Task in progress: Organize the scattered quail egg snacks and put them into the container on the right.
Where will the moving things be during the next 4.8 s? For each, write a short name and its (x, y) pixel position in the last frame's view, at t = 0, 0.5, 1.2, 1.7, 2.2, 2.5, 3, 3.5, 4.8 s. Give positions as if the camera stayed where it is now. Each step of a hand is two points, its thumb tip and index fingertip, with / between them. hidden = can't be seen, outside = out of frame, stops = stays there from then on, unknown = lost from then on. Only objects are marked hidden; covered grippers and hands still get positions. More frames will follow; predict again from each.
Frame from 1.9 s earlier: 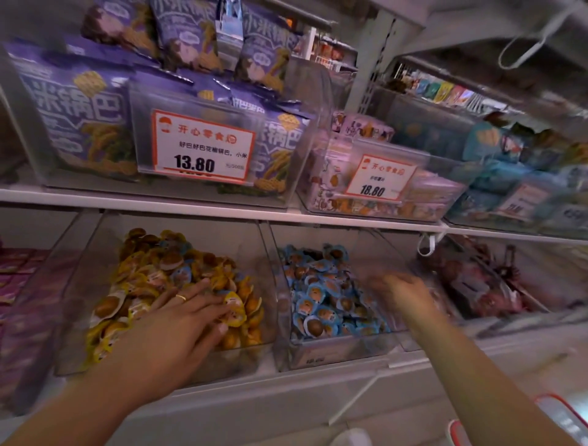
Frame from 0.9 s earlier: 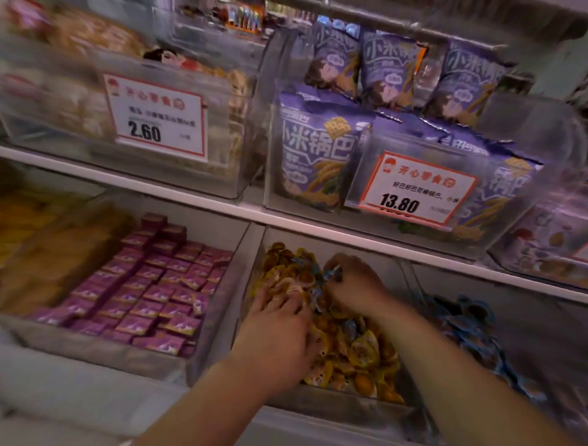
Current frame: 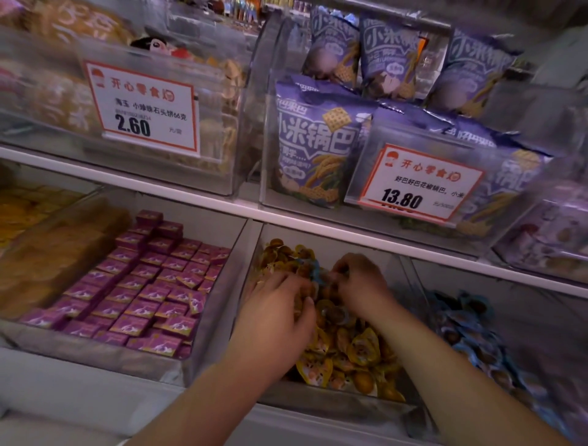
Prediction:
blue quail egg packet: (317, 276) (295, 296) (296, 304) (295, 307) (300, 305) (303, 278) (457, 320) hidden hidden
blue quail egg packet: hidden (336, 315) (341, 298) (342, 293) (343, 287) (348, 304) (470, 351) hidden hidden
left hand: (310, 298)/(314, 285) (299, 267)/(313, 275) (294, 275)/(304, 274) (295, 277)/(305, 275) (297, 276)/(304, 272) (309, 277)/(320, 261) (425, 341)/(413, 282) (317, 311)/(310, 295) (309, 306)/(309, 290)
right hand: (329, 273)/(332, 275) (331, 257)/(315, 259) (333, 298)/(331, 288) (342, 329)/(334, 321) (348, 261)/(334, 279) (356, 272)/(337, 288) (449, 307)/(445, 311) (427, 268)/(423, 265) (296, 282)/(301, 286)

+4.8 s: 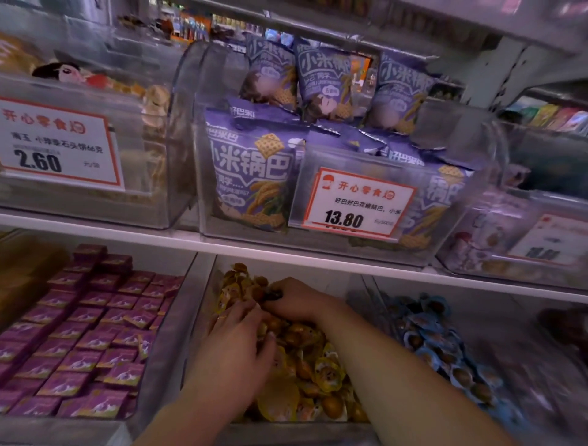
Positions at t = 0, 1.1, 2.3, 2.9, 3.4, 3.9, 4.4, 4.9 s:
blue quail egg packet: (272, 295) (398, 303) (395, 331) (399, 316) (435, 318) (473, 371) hidden hidden
left hand: (271, 332)/(271, 314) (271, 334)/(271, 344) (286, 325)/(281, 313) (294, 307)/(293, 315) (297, 310)/(294, 297) (472, 348)/(470, 304) (309, 323)/(317, 312) (313, 326)/(306, 315)
right hand: (259, 306)/(265, 309) (370, 298)/(368, 302) (376, 322)/(369, 308) (373, 318)/(371, 296) (412, 313)/(415, 300) (466, 317)/(422, 327) (458, 311)/(458, 305) (377, 348)/(353, 331)

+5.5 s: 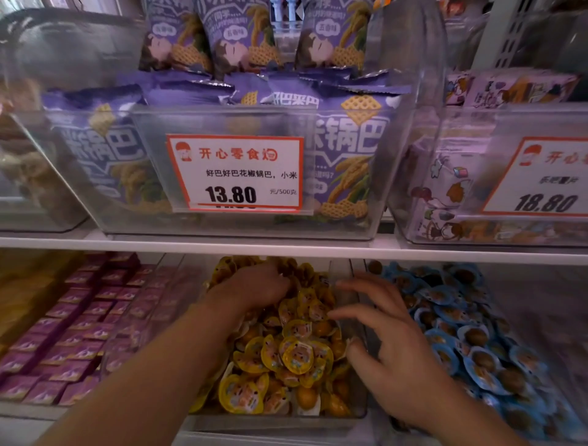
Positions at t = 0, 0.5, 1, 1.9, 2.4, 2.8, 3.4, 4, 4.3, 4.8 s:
yellow quail egg packet: hidden hidden hidden (227, 349) (221, 320) (239, 329) (242, 335) (235, 332) (236, 324) (248, 325)
blue quail egg packet: hidden hidden hidden hidden hidden hidden hidden (256, 282) (289, 271) (289, 349)
left hand: (295, 283)/(288, 274) (310, 261)/(316, 275) (342, 276)/(345, 285) (234, 363)/(261, 343) (236, 310)/(244, 304) (233, 339)/(248, 314) (236, 340)/(254, 312) (233, 339)/(248, 318) (238, 327)/(249, 303) (263, 323)/(274, 307)
right hand: (348, 336)/(325, 319) (347, 336)/(324, 316) (354, 337)/(329, 321) (291, 326)/(273, 295) (288, 314)/(270, 304) (260, 297)/(255, 275) (267, 307)/(262, 290) (232, 270)/(226, 271) (279, 267)/(279, 265) (256, 301)/(252, 307)

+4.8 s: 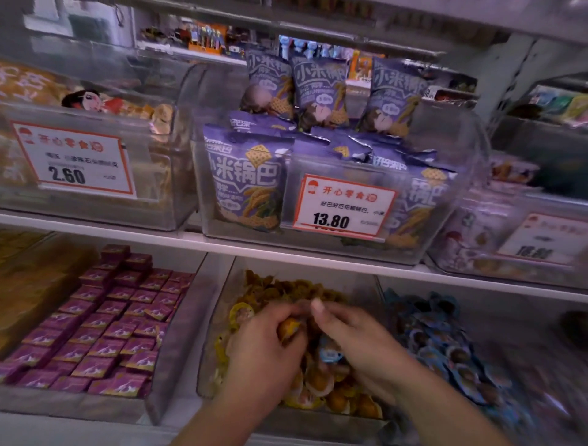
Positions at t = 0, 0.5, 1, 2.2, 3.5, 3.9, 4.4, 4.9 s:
blue quail egg packet: hidden hidden (395, 312) (395, 312) (387, 306) (401, 311) (404, 334) (388, 335)
blue quail egg packet: hidden hidden hidden hidden hidden (313, 284) (264, 307) (291, 304)
yellow quail egg packet: hidden hidden hidden hidden hidden (342, 304) (306, 295) hidden
left hand: (302, 329)/(315, 315) (339, 304)/(328, 291) (329, 314)/(315, 314) (351, 323)/(340, 319) (344, 337)/(340, 331) (335, 300)/(330, 294) (300, 307)/(300, 318) (316, 295)/(313, 293)
right hand: (307, 307)/(293, 314) (422, 310)/(410, 309) (387, 315)/(378, 298) (388, 316)/(382, 302) (389, 315)/(376, 298) (380, 314)/(376, 300) (295, 331)/(306, 303) (334, 307)/(307, 306)

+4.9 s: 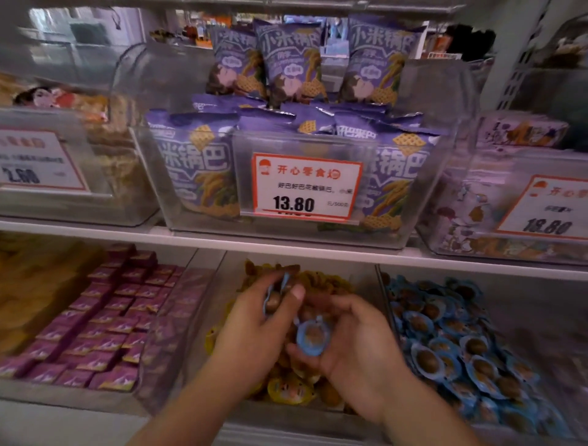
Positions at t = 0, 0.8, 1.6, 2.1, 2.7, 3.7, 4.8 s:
blue quail egg packet: (275, 296) outside hidden hidden hidden hidden hidden
blue quail egg packet: hidden hidden (320, 339) (315, 329) (329, 296) (390, 298) (416, 335)
left hand: (299, 286)/(300, 284) (359, 335)/(351, 316) (284, 294)/(275, 271) (316, 343)/(326, 314) (322, 278)/(320, 282) (341, 324)/(343, 310) (379, 290)/(360, 285)
right hand: (324, 298)/(295, 297) (488, 318)/(483, 311) (399, 343)/(388, 325) (404, 325)/(392, 302) (390, 316)/(377, 296) (384, 304)/(381, 282) (403, 315)/(387, 314)

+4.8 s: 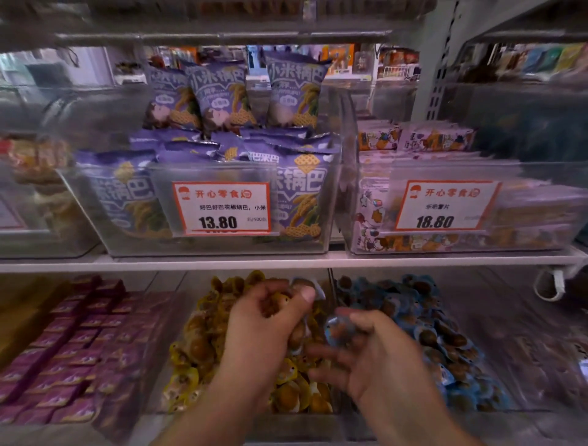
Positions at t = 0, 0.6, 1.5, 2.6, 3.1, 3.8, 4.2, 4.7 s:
blue quail egg packet: (339, 330) (377, 327) hidden hidden hidden hidden hidden hidden
yellow quail egg packet: (280, 302) (343, 327) hidden hidden hidden hidden hidden hidden
left hand: (313, 294)/(303, 291) (365, 338)/(363, 312) outside (239, 394)/(258, 383) (168, 383)/(166, 344) (175, 374)/(161, 316) (218, 394)/(223, 407) (211, 388)/(222, 396)
right hand: (340, 314)/(326, 315) (362, 312)/(358, 309) outside (389, 384)/(393, 357) (169, 430)/(205, 331) (255, 410)/(237, 346) (269, 337)/(259, 308) (279, 407)/(255, 376)

